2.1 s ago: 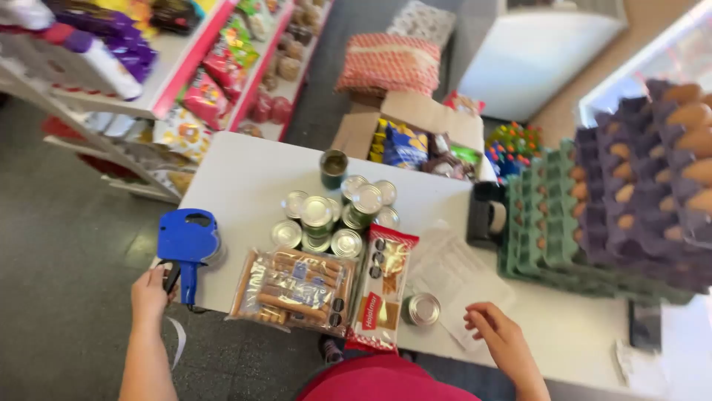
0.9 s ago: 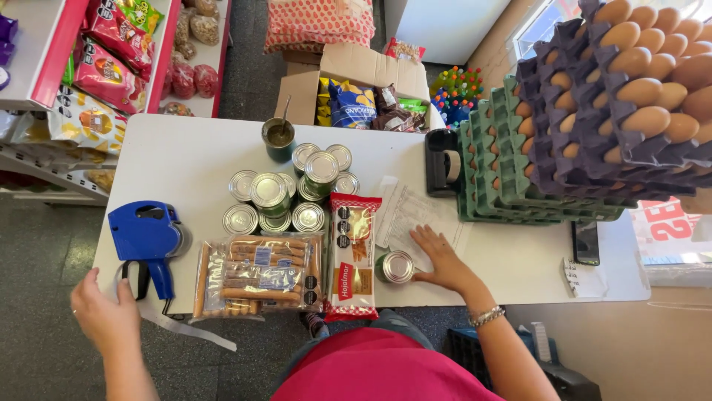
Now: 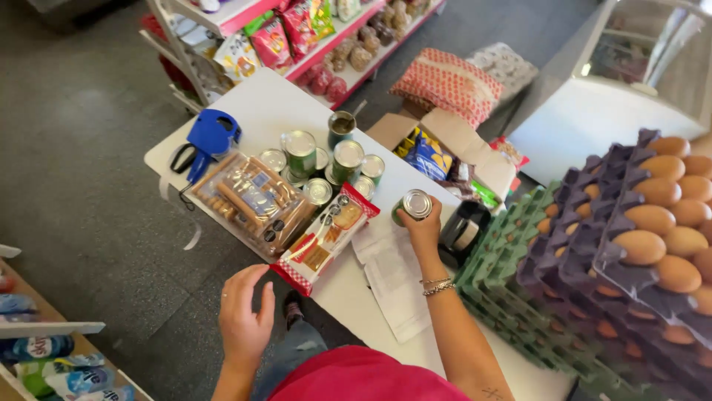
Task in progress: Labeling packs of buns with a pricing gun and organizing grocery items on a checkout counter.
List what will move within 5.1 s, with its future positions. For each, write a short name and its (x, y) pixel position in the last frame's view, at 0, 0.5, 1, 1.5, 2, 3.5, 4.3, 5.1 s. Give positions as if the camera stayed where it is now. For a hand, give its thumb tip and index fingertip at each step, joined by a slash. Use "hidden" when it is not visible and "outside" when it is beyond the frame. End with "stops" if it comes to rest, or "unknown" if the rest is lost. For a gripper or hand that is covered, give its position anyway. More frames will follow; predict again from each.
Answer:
green tin can: (413, 208) (396, 200) stops
clear pack of finger biscuits: (255, 195) (260, 193) (329, 254) (369, 329) (351, 341) (392, 382) (346, 349) (344, 320)
left hand: (268, 284)/(267, 266) (285, 227)/(240, 159) (303, 277)/(338, 235) (327, 316)/(341, 309) (315, 333)/(329, 322) (335, 398)/(339, 392) (296, 335)/(302, 337) (327, 324)/(309, 309)
right hand: (398, 212)/(426, 197) (388, 219)/(422, 188) (390, 275)/(373, 240) (416, 301)/(391, 302) (387, 336)/(391, 333) (457, 377)/(440, 371) (388, 375)/(407, 370) (376, 330)/(374, 307)

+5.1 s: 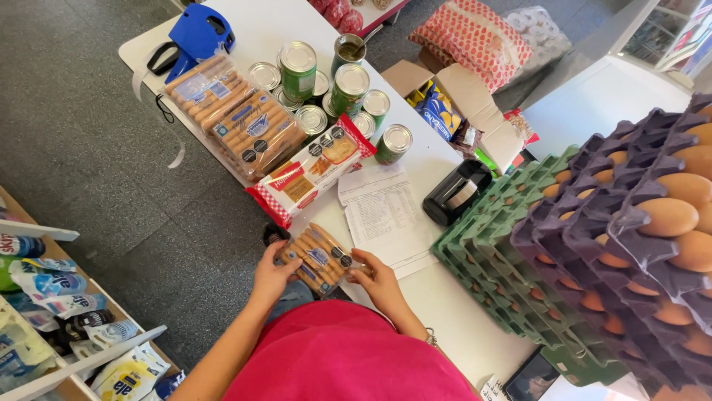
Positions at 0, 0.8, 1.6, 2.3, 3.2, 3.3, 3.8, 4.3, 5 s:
clear pack of finger biscuits: (319, 260) (422, 300) (429, 299) (428, 300) (425, 297) (426, 296) (426, 294) (426, 293) (461, 288)
clear pack of finger biscuits: (256, 131) (256, 131) (256, 131) (256, 131) (256, 131) (256, 131) (263, 130) (259, 134) (378, 241)
left hand: (302, 260)/(286, 243) (354, 286)/(368, 263) (297, 226)/(315, 216) (268, 154)/(234, 118) (268, 156)/(235, 119) (267, 154)/(231, 114) (250, 157)/(244, 173) (246, 160)/(243, 174) (340, 256)/(328, 249)
right hand: (351, 273)/(353, 251) (442, 312)/(440, 301) (442, 302)/(447, 288) (435, 302)/(437, 287) (433, 300)/(434, 288) (436, 300)/(437, 287) (438, 300)/(439, 288) (438, 299)/(437, 287) (414, 282)/(414, 252)

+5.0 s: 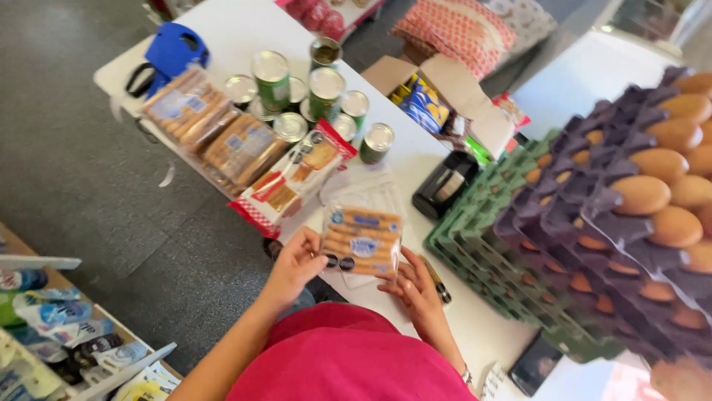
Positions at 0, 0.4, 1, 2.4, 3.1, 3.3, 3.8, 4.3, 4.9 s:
clear pack of finger biscuits: (362, 242) (431, 291) (440, 294) (456, 287) stops
clear pack of finger biscuits: (243, 149) (243, 149) (243, 149) (327, 212) (399, 316) (401, 284) (398, 281) (391, 266) (448, 300)
left hand: (327, 259)/(314, 254) (388, 299)/(407, 271) (402, 307)/(417, 275) (336, 246)/(324, 195) (382, 320)/(387, 307) (368, 301)/(374, 298) (346, 301)/(344, 303) (391, 326)/(404, 327) (336, 292)/(342, 290)
right hand: (404, 279)/(402, 248) (442, 314)/(473, 311) (429, 321)/(460, 308) (440, 272)/(427, 264) (414, 325)/(418, 305) (414, 314)/(430, 307) (419, 313)/(429, 310) (406, 255)/(414, 240) (483, 316)/(488, 305)

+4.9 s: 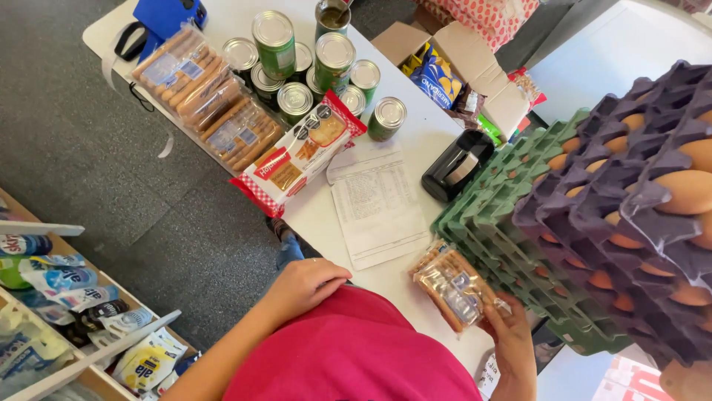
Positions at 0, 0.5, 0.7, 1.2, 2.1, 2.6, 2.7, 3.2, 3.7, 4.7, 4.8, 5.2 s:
clear pack of finger biscuits: (454, 287) (455, 281) (456, 281) (450, 273) (445, 279) (447, 279) (451, 280) (472, 268) hidden hidden hidden hidden
clear pack of finger biscuits: (178, 68) (178, 68) (178, 68) (178, 68) (178, 68) (180, 68) (218, 82) (427, 283) (466, 281) stops
clear pack of finger biscuits: hidden hidden hidden hidden hidden hidden hidden (196, 81) (196, 81) (173, 74) (216, 106) (306, 211)
left hand: (342, 279)/(349, 277) (339, 277)/(347, 274) (338, 275)/(346, 272) (338, 273)/(346, 270) (209, 140)/(199, 123) (203, 106)/(136, 23) (232, 127)/(165, 36) (387, 238)/(403, 253) (437, 277)/(441, 264) (197, 99)/(152, 40) (219, 144)/(208, 87) (204, 207)/(302, 199)
right hand: (489, 305)/(495, 294) (491, 293)/(492, 295) (489, 298)/(498, 298) (439, 296)/(463, 269) (449, 288)/(467, 269) (447, 286)/(463, 270) (440, 280)/(453, 262) (452, 295)/(457, 283) (476, 307)/(496, 292) (406, 276)/(412, 255) (364, 259)/(383, 225) (350, 204)/(358, 180)

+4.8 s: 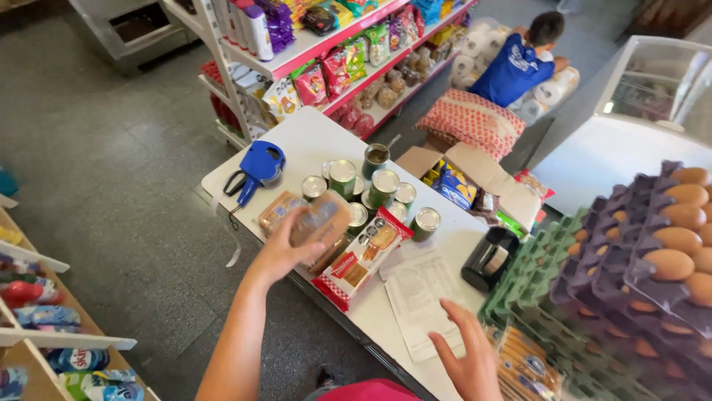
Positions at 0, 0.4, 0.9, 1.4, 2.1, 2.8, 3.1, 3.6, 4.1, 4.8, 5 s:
clear pack of finger biscuits: (318, 222) (397, 293) (438, 337) (453, 399) outside outside (561, 384) (570, 387) stops
clear pack of finger biscuits: (328, 255) (328, 255) (328, 255) (328, 255) (328, 255) (328, 255) (328, 255) (328, 255) (319, 245) (300, 242) (308, 238)
left hand: (319, 248)/(309, 210) (334, 288)/(388, 282) (377, 325)/(386, 317) (380, 366)/(387, 376) (426, 343)/(429, 378) (468, 365)/(465, 381) (501, 358)/(496, 332) (488, 347)/(490, 321) (314, 255)/(301, 248) (288, 257)/(285, 250) (310, 273)/(283, 249)
right hand: (434, 335)/(446, 303) (426, 283)/(425, 267) (478, 303)/(479, 323) (482, 351)/(480, 360) (526, 362)/(508, 379) (561, 382)/(548, 396) (588, 399)/(592, 381) outside/(595, 391) outside/(592, 391) (588, 396)/(578, 390) (560, 395)/(545, 388)

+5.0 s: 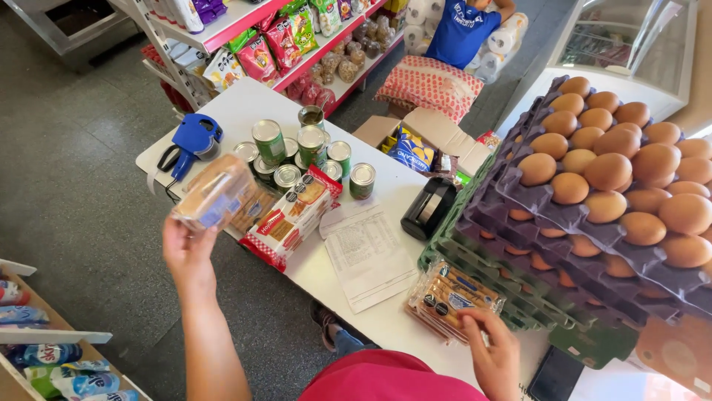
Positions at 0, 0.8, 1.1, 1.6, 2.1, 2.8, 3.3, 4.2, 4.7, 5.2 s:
clear pack of finger biscuits: (214, 194) (387, 319) (386, 320) (382, 318) (465, 297) stops
clear pack of finger biscuits: (213, 184) (213, 184) (213, 184) (213, 184) (213, 184) (213, 184) (216, 179) (370, 337) (391, 319) (394, 329)
left hand: (215, 226)/(186, 205) (348, 301)/(366, 291) (338, 298)/(361, 303) (337, 288)/(344, 299) (436, 301)/(436, 275) (223, 219)/(212, 206) (228, 202)/(189, 169) (335, 304)/(382, 325) (341, 301)/(358, 304) (342, 304)/(352, 315)
right hand: (468, 319)/(457, 315) (431, 306)/(418, 286) (439, 304)/(422, 318) (431, 296)/(420, 306) (493, 321)/(514, 308) (522, 324)/(527, 317) (505, 318)/(509, 304) (403, 313)/(392, 308) (448, 304)/(443, 294) (448, 307)/(442, 316)

